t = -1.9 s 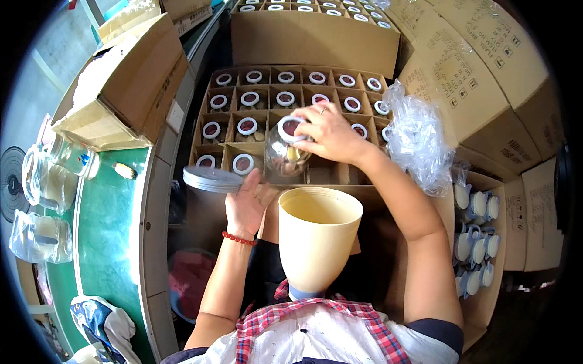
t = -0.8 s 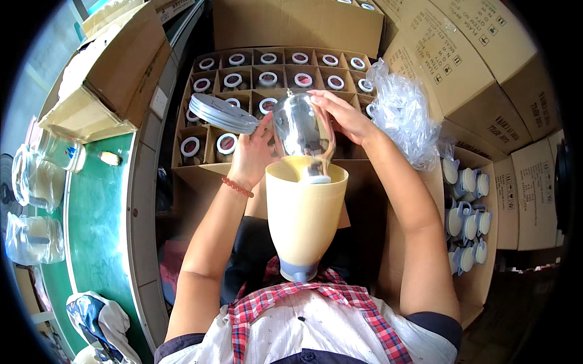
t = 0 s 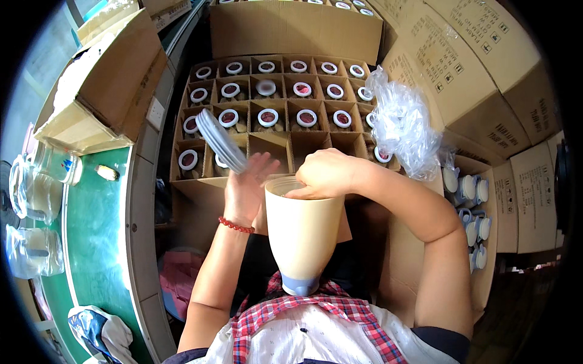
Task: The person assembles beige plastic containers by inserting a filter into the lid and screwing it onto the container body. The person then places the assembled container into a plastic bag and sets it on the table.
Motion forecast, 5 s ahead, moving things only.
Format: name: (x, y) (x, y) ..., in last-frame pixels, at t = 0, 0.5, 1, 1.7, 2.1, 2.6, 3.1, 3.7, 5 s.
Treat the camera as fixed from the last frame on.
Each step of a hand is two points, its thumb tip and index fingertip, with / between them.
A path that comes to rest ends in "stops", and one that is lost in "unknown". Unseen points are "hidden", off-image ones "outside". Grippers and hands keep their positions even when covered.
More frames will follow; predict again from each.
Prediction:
round gray screw lid: (221, 141) (301, 150) (309, 185) (320, 183) (325, 182) (315, 181) (321, 182) (317, 185) (310, 194)
left hand: (237, 160)/(257, 152) (267, 159)/(276, 137) (275, 180)/(289, 188) (305, 183)/(312, 169) (308, 174)/(311, 153) (300, 172)/(308, 164) (297, 159)/(310, 159) (287, 183)/(301, 182) (269, 193)/(284, 200)
right hand: (290, 201)/(316, 189) (343, 139)/(317, 140) (347, 191)/(333, 189) (332, 143)/(301, 154) (352, 144)/(328, 145) (344, 149)/(329, 150) (344, 162)/(332, 157) (348, 161)/(329, 165) (351, 181)/(333, 182)

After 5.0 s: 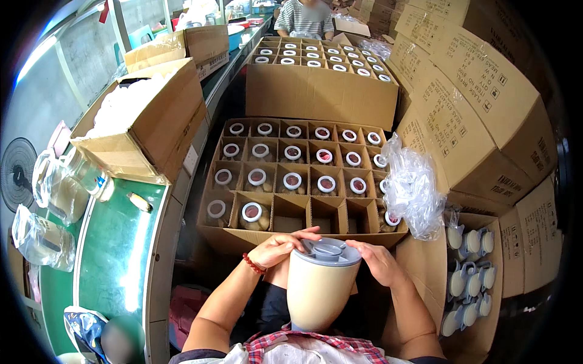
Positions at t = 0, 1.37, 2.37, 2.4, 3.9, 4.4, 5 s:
beige plastic jug body: (321, 287) (310, 289) (314, 318) (316, 321) (331, 308) (306, 286) (309, 285)
round gray screw lid: (326, 251) (315, 251) (331, 287) (336, 288) (361, 293) (315, 245) (319, 241)
bunch of clear plastic bags: (413, 189) (413, 189) (413, 189) (413, 189) (413, 189) (411, 188) (424, 205)
left hand: (292, 247)/(304, 254) (285, 249)/(296, 255) (322, 272)/(329, 259) (322, 273)/(328, 260) (323, 329)/(312, 328) (277, 272)/(274, 285) (379, 193)/(371, 163)
right hand: (363, 242)/(347, 242) (355, 241)/(343, 240) (347, 292)/(353, 280) (350, 292)/(358, 282) (372, 302)/(379, 295) (425, 182)/(438, 173) (440, 205)/(448, 197)

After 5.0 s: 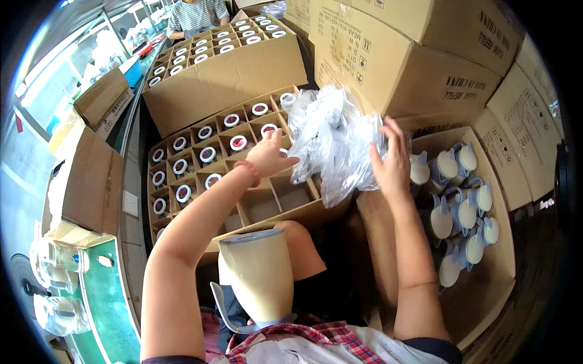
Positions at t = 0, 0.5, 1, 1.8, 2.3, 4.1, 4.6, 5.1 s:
beige plastic jug body: (259, 278) (259, 278) (259, 278) (259, 278) (255, 279) (84, 343) (75, 336) (75, 336)
round gray screw lid: (251, 237) (251, 237) (251, 237) (251, 237) (247, 226) hidden hidden hidden
clear plastic bag: (317, 141) (283, 163) (228, 184) (232, 233) (248, 247) (77, 344) (72, 336) (72, 336)
bunch of clear plastic bags: (357, 150) (351, 141) (344, 142) stops
beige plastic jug body: (449, 270) (449, 270) (449, 270) (449, 270) (449, 270) hidden (241, 232) (262, 300)
round gray screw lid: hidden hidden hidden hidden hidden hidden (195, 222) (252, 256)
left hand: (296, 159)/(278, 131) (246, 166)/(242, 157) (215, 220)/(209, 210) (206, 291)/(208, 292) (210, 270)/(211, 273) (64, 331)/(68, 337) (59, 272)/(58, 270) (225, 263)/(237, 249)
right hand: (372, 144)/(380, 131) (330, 169)/(339, 158) (284, 209)/(287, 206) (301, 298)/(300, 297) (288, 315)/(292, 310) (482, 241)/(499, 195) (321, 240)/(309, 219) (271, 251)/(267, 226)

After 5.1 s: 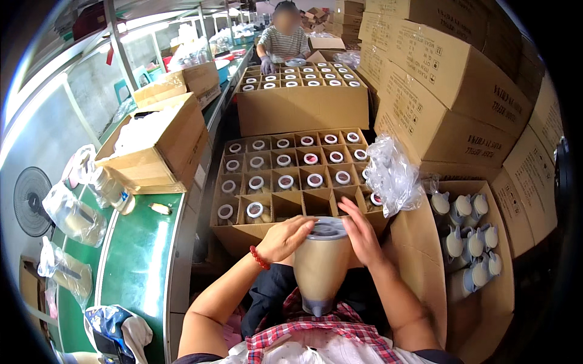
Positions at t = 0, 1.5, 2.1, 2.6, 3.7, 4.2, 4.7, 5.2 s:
beige plastic jug body: (321, 266) (321, 258) (310, 253) stops
round gray screw lid: (323, 227) (321, 224) (316, 220) (301, 213) (235, 192) (231, 195) (210, 224) (211, 224)
silvery glass flask liner: (256, 212) (256, 212) (256, 212) (256, 212) hidden hidden (261, 214) (256, 183)
left hand: (306, 224)/(312, 221) (308, 237)/(299, 196) (276, 197)/(293, 193) (294, 206)/(289, 193) (223, 193)/(226, 194) (221, 198)/(224, 198) (200, 232)/(205, 226) (231, 216)/(244, 209)
right hand: (342, 223)/(340, 208) (325, 185)/(302, 191) (342, 191)/(324, 192) (291, 177)/(274, 188) (254, 201)/(236, 173) (250, 204)/(227, 184) (269, 219)/(263, 212) (272, 188)/(271, 183)

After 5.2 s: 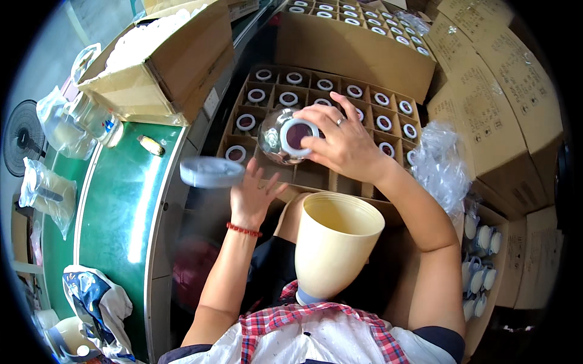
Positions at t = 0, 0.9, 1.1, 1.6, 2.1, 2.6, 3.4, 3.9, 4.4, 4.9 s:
beige plastic jug body: (333, 246) (333, 246) (333, 246) (333, 246) (334, 250) (333, 258) (334, 259) (326, 258) (335, 262) (340, 261)
round gray screw lid: (212, 172) (281, 149) (274, 156) (286, 132) (344, 199) (345, 211) (346, 213) (333, 211) (341, 218) (345, 216)
silvery glass flask liner: (288, 136) (351, 182) (343, 198) hidden hidden hidden hidden hidden hidden hidden
left hand: (241, 168)/(259, 159) (319, 154)/(334, 156) (305, 160)/(322, 160) (280, 156)/(288, 150) (314, 182)/(330, 184) (317, 204)/(325, 214) (334, 215)/(339, 218) (304, 194)/(313, 215) (336, 232)/(342, 226) (345, 226)/(352, 216)
right hand: (311, 153)/(311, 145) (366, 160)/(352, 151) (353, 208)/(343, 184) (325, 210)/(354, 207) (386, 201)/(367, 198) (379, 224)/(365, 221) (375, 183)/(343, 188) (355, 224)/(356, 216) (379, 195)/(359, 215) (391, 201)/(362, 220)

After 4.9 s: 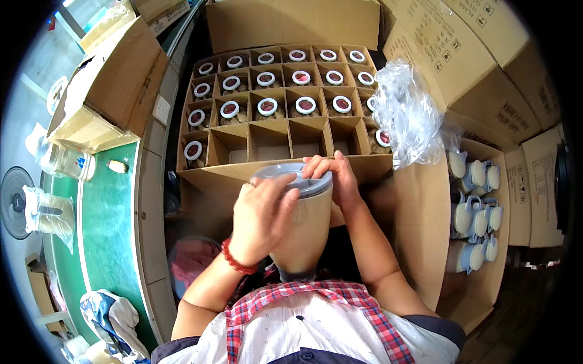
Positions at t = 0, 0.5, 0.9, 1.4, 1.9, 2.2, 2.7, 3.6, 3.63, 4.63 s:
beige plastic jug body: (300, 227) (297, 228) (287, 228) (292, 227) (293, 226) (307, 222) (309, 218) (309, 225) (305, 225) (302, 222)
round gray screw lid: (291, 180) (292, 183) (279, 181) (284, 182) (286, 183) (308, 172) (309, 175) (313, 179) (308, 179) (306, 174)
left hand: (284, 191)/(290, 180) (272, 194)/(275, 192) (242, 172)/(261, 180) (255, 180)/(267, 188) (261, 183)/(274, 186) (308, 185)/(310, 176) (274, 174)/(288, 173) (305, 191)/(312, 188) (297, 194)/(306, 193) (282, 186)/(291, 177)
right hand: (338, 153)/(312, 180) (323, 150)/(304, 178) (318, 169)/(293, 174) (322, 172)/(309, 169) (320, 166)/(303, 168) (318, 129)/(290, 153) (331, 139)/(304, 164) (317, 143)/(291, 160) (319, 148)/(294, 163) (301, 131)/(281, 142)

